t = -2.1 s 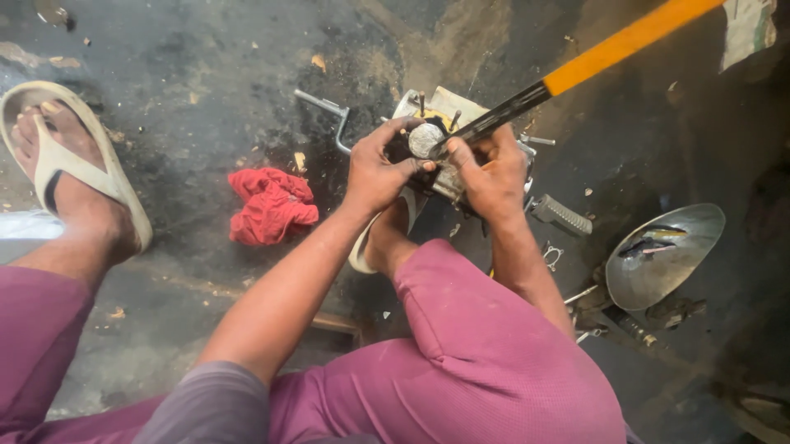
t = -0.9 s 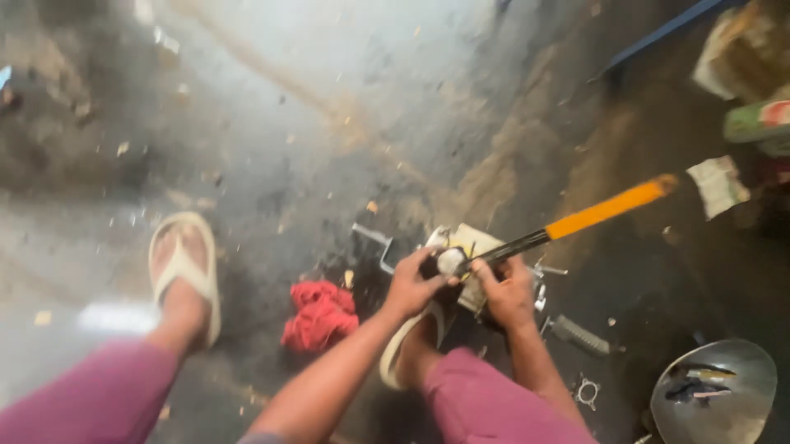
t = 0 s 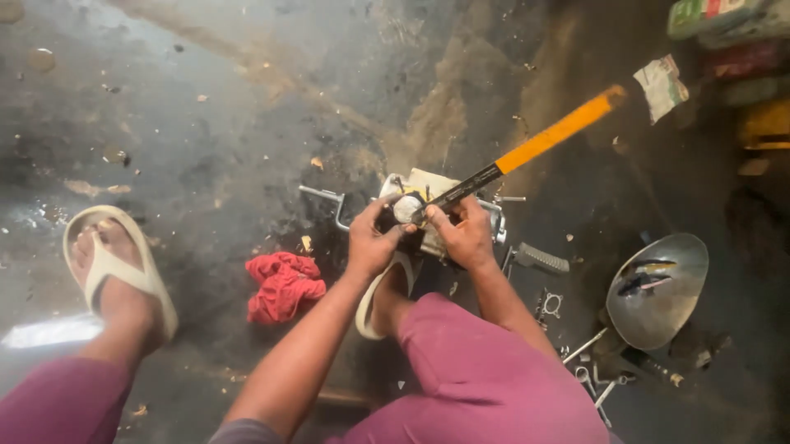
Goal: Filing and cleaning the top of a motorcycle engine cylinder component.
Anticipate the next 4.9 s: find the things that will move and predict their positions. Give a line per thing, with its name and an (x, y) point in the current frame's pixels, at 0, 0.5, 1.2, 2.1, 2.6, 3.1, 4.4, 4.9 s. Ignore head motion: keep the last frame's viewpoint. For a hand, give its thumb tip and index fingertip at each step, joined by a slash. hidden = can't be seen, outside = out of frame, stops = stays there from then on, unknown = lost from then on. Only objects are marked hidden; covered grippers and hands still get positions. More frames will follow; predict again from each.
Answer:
orange and black hacksaw blade: (512, 160) (525, 169) (531, 168) (528, 166) (537, 186) (538, 183) (601, 298) hidden
left hand: (411, 226)/(399, 197) (412, 227)/(401, 195) (413, 227)/(400, 195) (408, 224)/(400, 194) (409, 224)/(402, 194) (407, 224)/(400, 194) (414, 216)/(401, 193) (336, 200)/(340, 197)
right hand: (431, 209)/(438, 194) (433, 212)/(442, 203) (437, 208)/(446, 195) (434, 210)/(443, 200) (435, 210)/(444, 199) (434, 206)/(444, 197) (529, 216)/(536, 204) unknown

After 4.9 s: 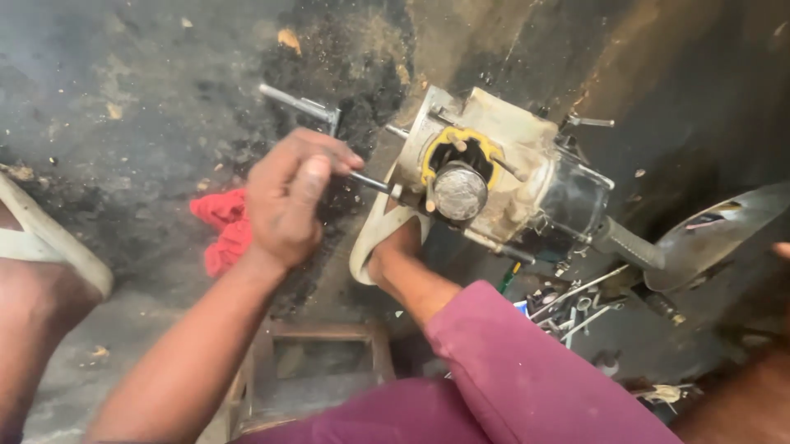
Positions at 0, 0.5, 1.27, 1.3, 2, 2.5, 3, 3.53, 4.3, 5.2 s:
orange and black hacksaw blade: hidden hidden (594, 351) (596, 361) (585, 359) (587, 355) (584, 359) (577, 357) (585, 357) (601, 359)
round metal piston: (459, 194) (461, 197) (464, 215) (464, 216) (460, 214) (464, 214) (464, 215) (459, 211) (459, 222) (464, 214)
left hand: (328, 179)/(337, 171) (456, 243)/(455, 164) (462, 245)/(458, 191) (462, 245)/(457, 190) (457, 245)/(455, 193) (461, 245)/(458, 192) (459, 247)/(457, 194) (459, 247)/(454, 194) (453, 249)/(453, 200) (453, 246)/(450, 192)

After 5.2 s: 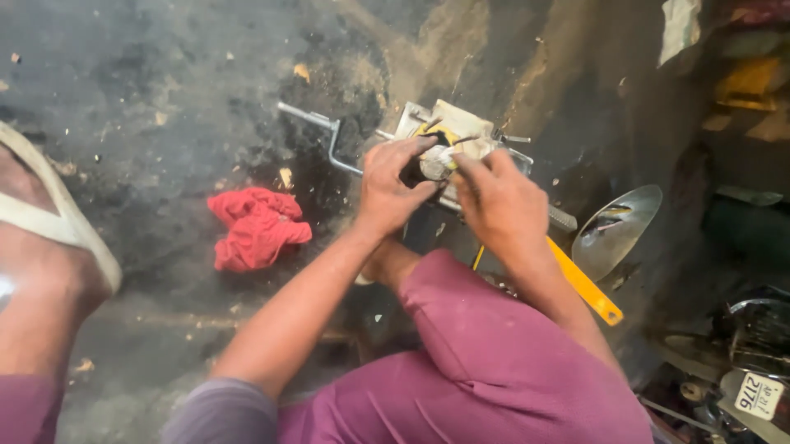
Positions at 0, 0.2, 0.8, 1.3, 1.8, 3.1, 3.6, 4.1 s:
orange and black hacksaw blade: (532, 226) (528, 230) (539, 234) (542, 238) (535, 238) (585, 157) (589, 160) (580, 160)
right hand: (451, 181)/(450, 154) (443, 189)/(439, 163) (447, 189)/(443, 163) (449, 194)/(446, 167) (446, 192)/(440, 166) (483, 179)/(462, 165) (487, 178)/(467, 163) (484, 183)/(459, 166)

